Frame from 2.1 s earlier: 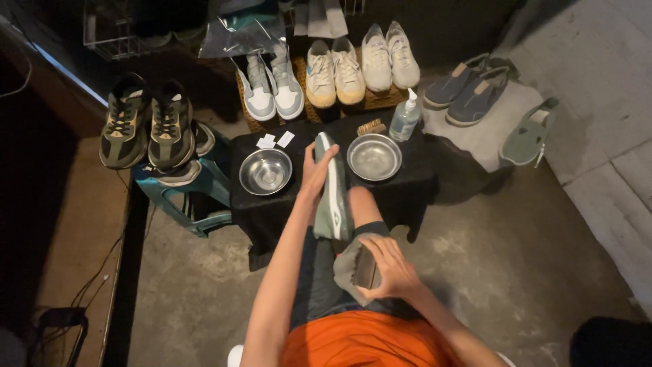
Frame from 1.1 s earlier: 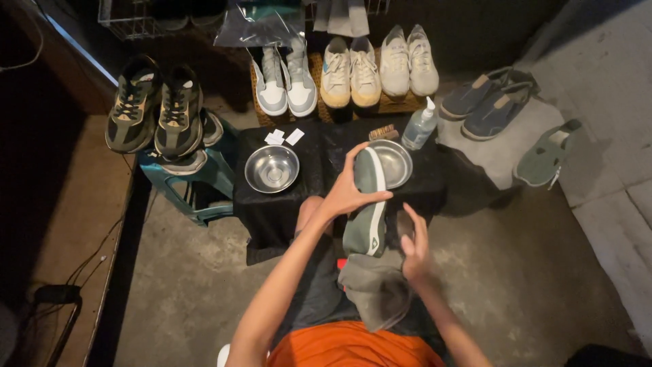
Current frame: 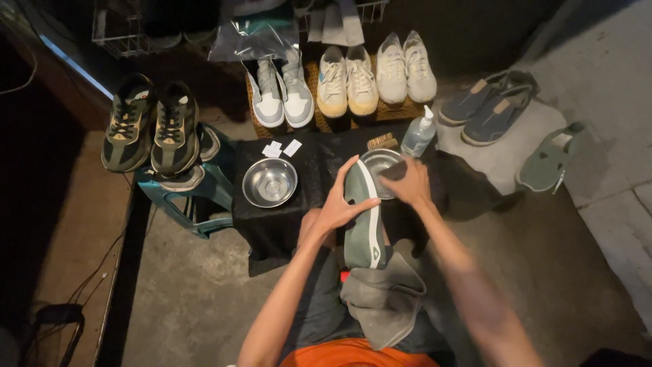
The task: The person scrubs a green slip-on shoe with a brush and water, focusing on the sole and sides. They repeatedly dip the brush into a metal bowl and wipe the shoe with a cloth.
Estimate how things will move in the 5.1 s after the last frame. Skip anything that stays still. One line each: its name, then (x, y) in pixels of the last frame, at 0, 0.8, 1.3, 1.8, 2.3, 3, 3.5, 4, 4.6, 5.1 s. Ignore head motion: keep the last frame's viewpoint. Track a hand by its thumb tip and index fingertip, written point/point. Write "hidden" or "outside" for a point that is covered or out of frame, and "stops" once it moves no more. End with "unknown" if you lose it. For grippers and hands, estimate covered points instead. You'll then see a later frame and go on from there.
dark scrubbing brush: (393, 173) (413, 164) (391, 219) (387, 236) (386, 266) (388, 268) (392, 228) (388, 246) (430, 180) (427, 184)
gray wiping cloth: (384, 299) (384, 299) (384, 299) (384, 299) (384, 299) (384, 299) (384, 299) (384, 299) (384, 299) (371, 300)
left hand: (380, 200)/(358, 154) (380, 191)/(363, 152) (383, 184)/(375, 153) (389, 186)/(371, 150) (389, 189)/(372, 153) (392, 191)/(378, 157) (392, 189)/(380, 156) (390, 186)/(376, 153) (375, 182)/(360, 151) (366, 178)/(356, 154)
right hand: (377, 181)/(401, 158) (399, 181)/(427, 144) (382, 245)/(380, 196) (387, 259)/(382, 216) (384, 285)/(374, 242) (392, 294)/(375, 250) (386, 256)/(392, 206) (387, 271)/(382, 224) (415, 192)/(445, 168) (375, 329)/(369, 282)

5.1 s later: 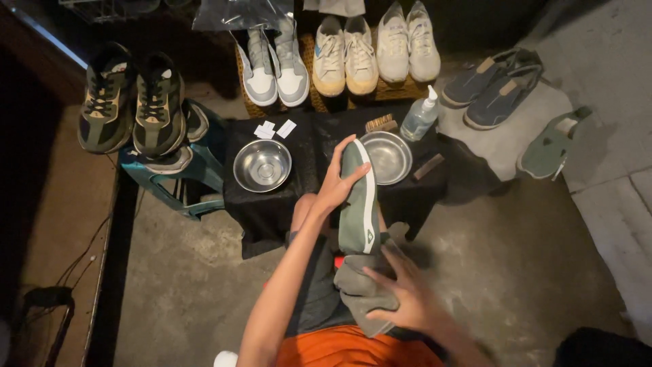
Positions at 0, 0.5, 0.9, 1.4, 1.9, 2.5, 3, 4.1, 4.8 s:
green slip-on shoe: (358, 199) (358, 206) (354, 205) (359, 205) (355, 213) (343, 190) (360, 185) (374, 233) (369, 227)
gray wiping cloth: (367, 288) (413, 265) (365, 212) (380, 248) (371, 199) (414, 236) (401, 217) (388, 207) (379, 222)
left hand: (366, 165)/(356, 137) (365, 174)/(352, 143) (356, 196)/(356, 146) (367, 168)/(347, 140) (365, 173)/(348, 146) (329, 148)/(309, 134) (341, 150)/(323, 128) (367, 198)/(362, 165) (351, 194)/(348, 170)
right hand: (371, 317)/(365, 271) (441, 256)/(435, 243) (346, 224)/(373, 183) (394, 277)/(386, 250) (373, 223)/(379, 188) (433, 259)/(437, 234) (396, 220)/(427, 220) (390, 228)/(403, 194) (371, 247)/(397, 202)

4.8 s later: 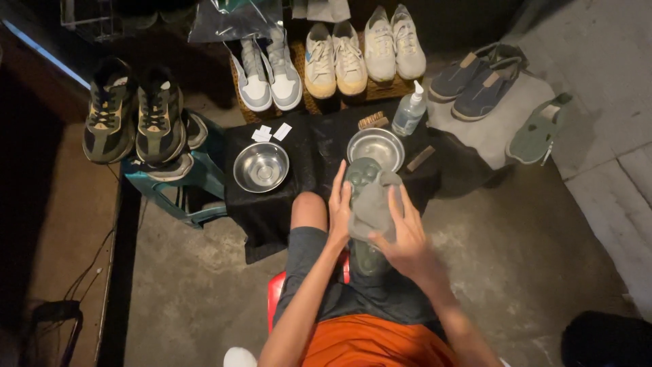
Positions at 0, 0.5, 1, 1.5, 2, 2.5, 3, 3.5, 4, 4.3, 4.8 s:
green slip-on shoe: (366, 214) (366, 214) (362, 208) (358, 196) (330, 162) (324, 172) (323, 172) (327, 177) (318, 175) (344, 182) (339, 156)
gray wiping cloth: (375, 209) (389, 238) (384, 231) (378, 220) (434, 226) (399, 224) (386, 218) (396, 225) (373, 202) (377, 176) (393, 243)
left hand: (347, 183)/(343, 161) (344, 181)/(336, 161) (340, 174)/(330, 155) (331, 163)/(322, 145) (283, 134)/(267, 115) (283, 142)/(267, 124) (278, 144)/(266, 128) (285, 149)/(273, 134) (277, 144)/(261, 127) (311, 143)/(301, 125) (288, 136)/(268, 124)
right hand: (369, 232)/(390, 189) (387, 242)/(379, 219) (370, 236)/(376, 203) (371, 216)/(386, 184) (437, 224)/(451, 205) (404, 227)/(397, 207) (386, 219)/(383, 200) (389, 217)/(394, 204) (371, 204)/(370, 186) (376, 175)/(379, 150) (385, 244)/(385, 225)

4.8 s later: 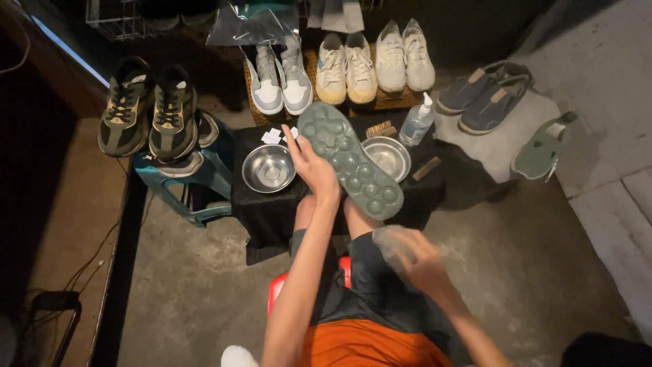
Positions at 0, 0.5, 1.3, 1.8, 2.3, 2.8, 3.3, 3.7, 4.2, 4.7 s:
green slip-on shoe: (349, 161) (356, 161) (358, 179) (359, 191) (369, 196) (368, 207) (344, 172) (360, 170) (351, 166) (386, 182)
gray wiping cloth: (397, 250) (400, 231) (397, 188) (384, 187) (388, 174) (382, 179) (410, 238) (385, 188) (380, 248) (373, 273)
left hand: (300, 139)/(282, 126) (317, 154)/(289, 141) (335, 153)/(311, 129) (348, 166)/(342, 140) (360, 172)/(349, 144) (352, 173)/(335, 139) (301, 143)/(284, 118) (340, 150)/(324, 127) (306, 137)/(290, 117) (376, 202)/(361, 173)
right hand: (389, 250)/(390, 232) (416, 202)/(428, 202) (396, 193)/(405, 167) (389, 174)/(395, 148) (384, 178)/(393, 150) (373, 194)/(367, 164) (409, 231)/(403, 212) (379, 211)/(367, 173) (377, 281)/(371, 254) (430, 184)/(374, 217)

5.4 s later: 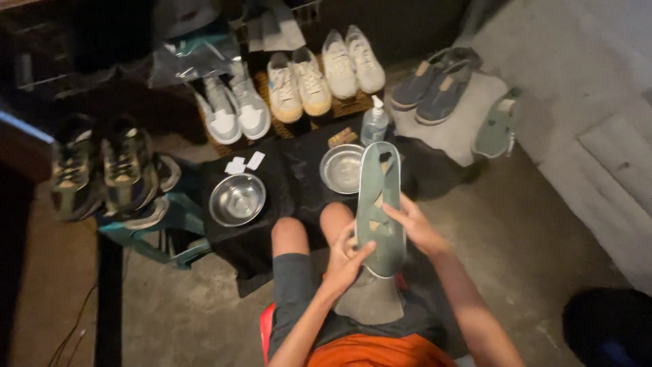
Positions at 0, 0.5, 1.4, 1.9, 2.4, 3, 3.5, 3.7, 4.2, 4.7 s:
green slip-on shoe: (380, 210) (424, 168) (466, 109) (462, 117) stops
green slip-on shoe: (496, 126) (496, 126) (496, 126) (496, 126) (504, 120) (490, 107) (383, 169) (351, 203) (345, 207) (308, 190)
gray wiping cloth: (371, 298) (371, 298) (371, 298) (371, 298) (371, 298) (371, 298) (371, 298) (371, 298) (371, 298) (360, 288)
left hand: (375, 243)/(362, 218) (401, 213)/(379, 190) (379, 238)/(374, 218) (378, 258)/(375, 238) (372, 265)/(368, 245) (393, 215)/(389, 189) (384, 195)/(370, 163) (352, 199)/(344, 174) (342, 191)/(328, 174) (300, 189)/(293, 172)
right hand: (384, 207)/(383, 189) (422, 186)/(434, 184) (466, 125)/(474, 130) (484, 126)/(516, 126) (488, 137)/(513, 136) (516, 115)/(515, 125) (365, 136)/(399, 162) (364, 155)/(367, 172) (372, 185)/(360, 189) (364, 297)/(359, 275)

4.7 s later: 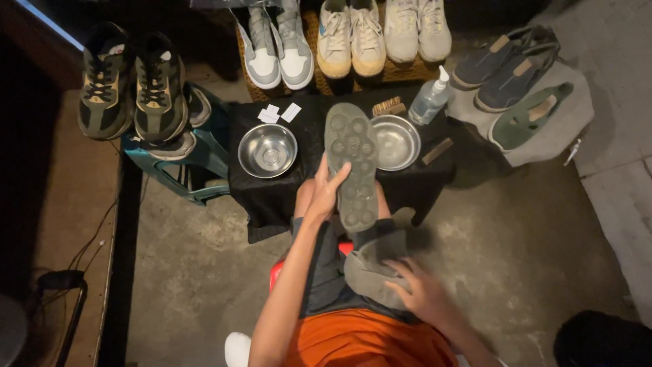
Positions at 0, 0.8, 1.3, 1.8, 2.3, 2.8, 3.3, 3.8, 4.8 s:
green slip-on shoe: (352, 166) (376, 181) (372, 184) (372, 185) (372, 186) (373, 187) (375, 187) (379, 192) (381, 190)
dark scrubbing brush: (437, 151) (437, 151) (437, 151) (449, 144) (391, 144) (397, 144) (409, 138) (412, 174) (388, 217)
gray wiping cloth: (377, 271) (392, 280) stops
left hand: (347, 165)/(341, 144) (372, 176)/(358, 149) (360, 160)/(349, 130) (357, 164)/(346, 131) (357, 168)/(348, 133) (359, 167)/(350, 131) (361, 167)/(353, 132) (375, 178)/(366, 133) (375, 187)/(371, 134)
right hand: (388, 287)/(386, 263) (397, 203)/(394, 186) (425, 177)/(435, 155) (433, 157)/(460, 129) (390, 155)/(395, 124) (378, 157)/(397, 131) (394, 150)/(415, 121) (398, 203)/(413, 145) (384, 240)/(371, 201)

